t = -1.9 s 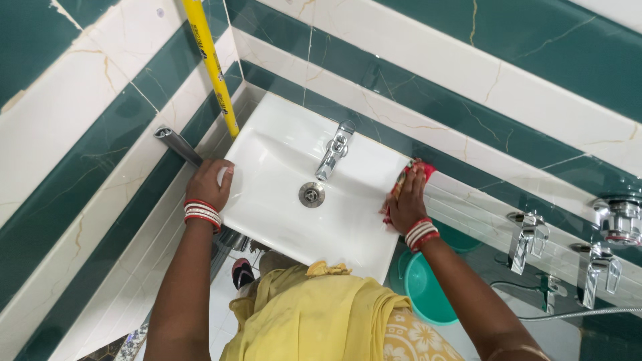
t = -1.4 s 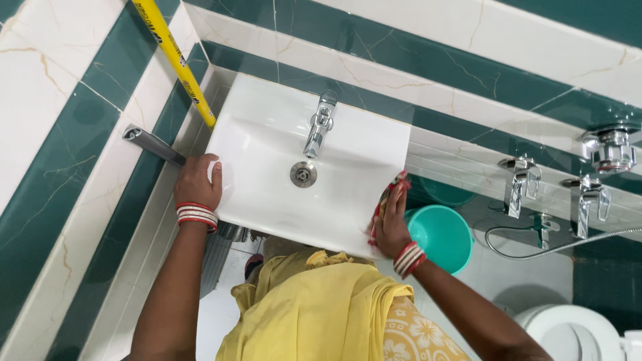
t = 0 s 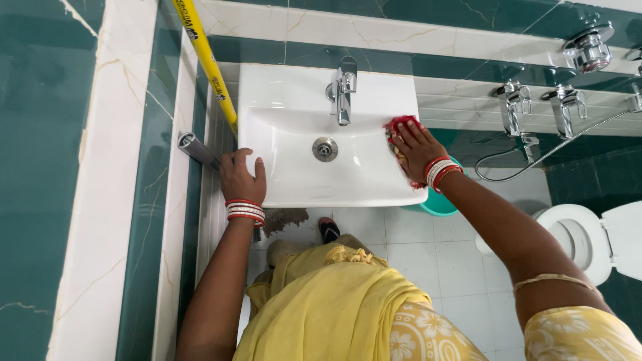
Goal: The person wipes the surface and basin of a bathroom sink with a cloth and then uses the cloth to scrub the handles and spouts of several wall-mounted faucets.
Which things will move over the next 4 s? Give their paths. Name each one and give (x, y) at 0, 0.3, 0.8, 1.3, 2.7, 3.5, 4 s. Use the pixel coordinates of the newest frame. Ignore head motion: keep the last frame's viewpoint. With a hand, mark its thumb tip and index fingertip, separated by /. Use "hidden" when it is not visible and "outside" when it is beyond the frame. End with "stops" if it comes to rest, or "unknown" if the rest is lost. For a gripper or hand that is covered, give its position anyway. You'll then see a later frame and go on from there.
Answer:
red patterned cloth: (403, 143) (374, 150) (279, 142) (364, 139) (254, 159) (328, 143) (351, 137)
left hand: (259, 161)/(249, 152) (261, 163)/(250, 155) (258, 160)/(237, 152) (259, 158)/(243, 154) (248, 161)/(233, 156) stops
right hand: (399, 160)/(393, 137) (368, 178)/(363, 152) (273, 183)/(271, 148) (361, 168)/(354, 142) (268, 193)/(255, 164) (315, 175)/(321, 142) (348, 170)/(341, 139)

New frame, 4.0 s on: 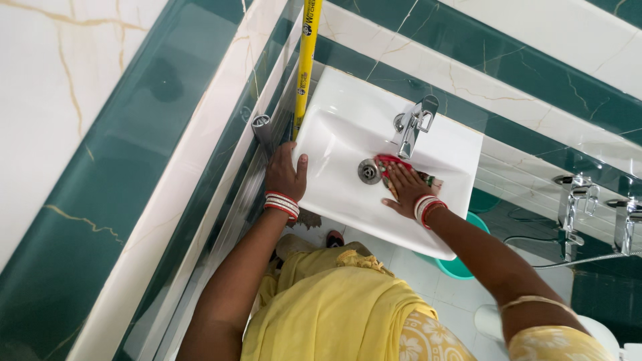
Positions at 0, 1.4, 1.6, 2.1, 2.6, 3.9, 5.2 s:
red patterned cloth: (399, 171) (442, 146) (452, 146) (440, 143) (443, 144) (446, 142) (439, 157)
left hand: (304, 154)/(294, 143) (308, 156)/(297, 150) (306, 157)/(297, 150) (308, 156)/(299, 150) (308, 157)/(297, 156) (304, 157)/(295, 162) (322, 179)/(289, 174)
right hand: (384, 200)/(388, 169) (408, 156)/(421, 132) (428, 169)/(443, 143) (401, 163)/(423, 133) (400, 166)/(421, 133) (429, 152)/(428, 127) (445, 174)/(431, 149)

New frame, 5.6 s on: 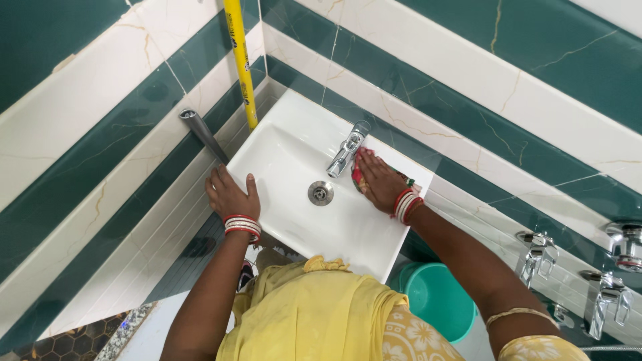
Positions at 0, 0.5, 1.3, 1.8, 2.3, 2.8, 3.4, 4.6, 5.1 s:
red patterned cloth: (369, 170) (401, 212) (411, 201) (387, 254) (267, 204) (316, 232) (289, 217) (235, 171) (245, 138)
left hand: (252, 177)/(220, 165) (251, 176)/(219, 164) (242, 178)/(217, 161) (257, 168)/(227, 159) (255, 163)/(228, 160) (258, 164)/(230, 169) (241, 155)/(232, 169) (198, 167)/(233, 163) (199, 170)/(232, 169)
right hand: (360, 185)/(360, 155) (392, 230)/(408, 204) (401, 207)/(425, 197) (377, 255)/(403, 250) (264, 219)/(268, 199) (316, 246)/(318, 225) (288, 229)/(290, 209) (225, 196)/(241, 165) (225, 155)/(252, 133)

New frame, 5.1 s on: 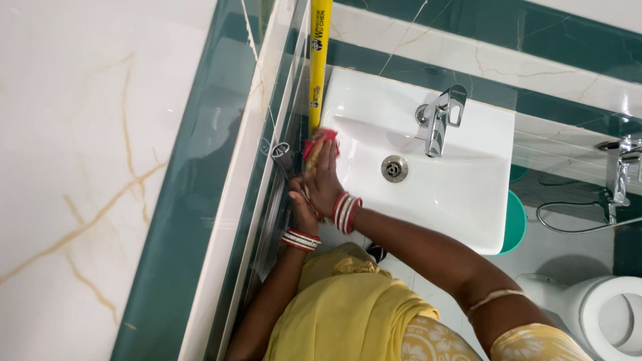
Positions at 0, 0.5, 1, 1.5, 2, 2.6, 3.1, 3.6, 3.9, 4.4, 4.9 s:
red patterned cloth: (320, 148) (383, 113) (343, 99) (333, 116) (423, 170) (390, 152) (371, 158) (435, 177) (355, 164) (418, 177) (452, 178)
left hand: (288, 196)/(308, 181) (291, 189)/(303, 173) (308, 192)/(302, 173) (314, 190)/(303, 171) (317, 187)/(305, 171) (322, 185)/(308, 171) (324, 184)/(309, 171) stops
right hand: (305, 172)/(325, 141) (387, 136)/(377, 120) (334, 119)/(340, 90) (323, 132)/(321, 109) (403, 190)/(412, 161) (392, 175)/(392, 147) (363, 188)/(370, 159) (414, 212)/(422, 180) (347, 192)/(358, 167) (402, 203)/(417, 173) (431, 203)/(447, 171)

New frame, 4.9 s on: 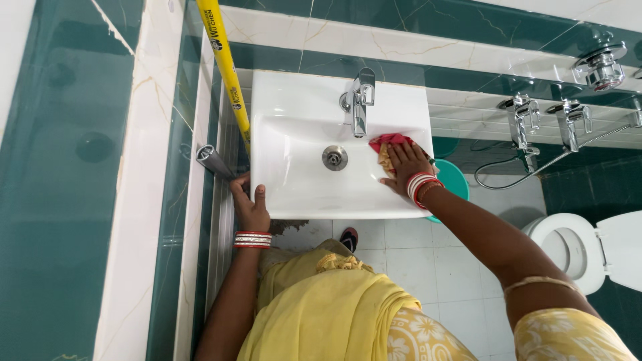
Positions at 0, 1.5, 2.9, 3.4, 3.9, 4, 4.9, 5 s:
red patterned cloth: (393, 152) (391, 167) (357, 147) (315, 178) (286, 173) (288, 184) (369, 105) (368, 82)
right hand: (379, 181)/(388, 147) (385, 199)/(387, 170) (332, 174)/(352, 145) (327, 201)/(319, 186) (298, 203)/(288, 179) (309, 206)/(296, 189) (382, 115)/(369, 100) (386, 94)/(373, 78)

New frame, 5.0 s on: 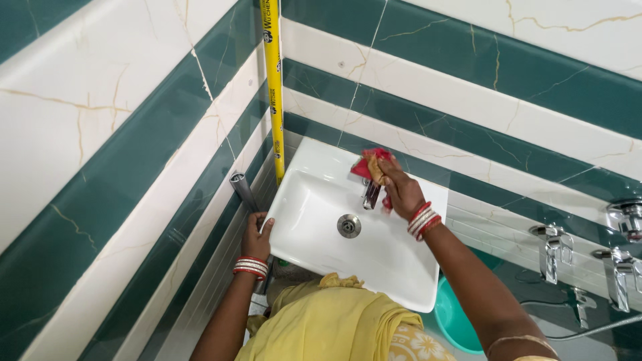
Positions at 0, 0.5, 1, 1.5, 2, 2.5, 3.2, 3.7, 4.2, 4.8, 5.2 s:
red patterned cloth: (373, 167) (377, 169) (382, 169) (384, 169) (382, 163) (374, 175) (370, 166) (365, 188) (362, 197) (413, 184) (425, 191)
right hand: (385, 181)/(378, 166) (391, 177)/(381, 163) (379, 182)/(382, 164) (395, 185)/(384, 166) (376, 183)/(379, 161) (390, 186)/(380, 169) (377, 178)/(372, 162) (379, 202)/(373, 186) (376, 212)/(368, 196) (392, 202)/(408, 183) (409, 215)/(423, 190)

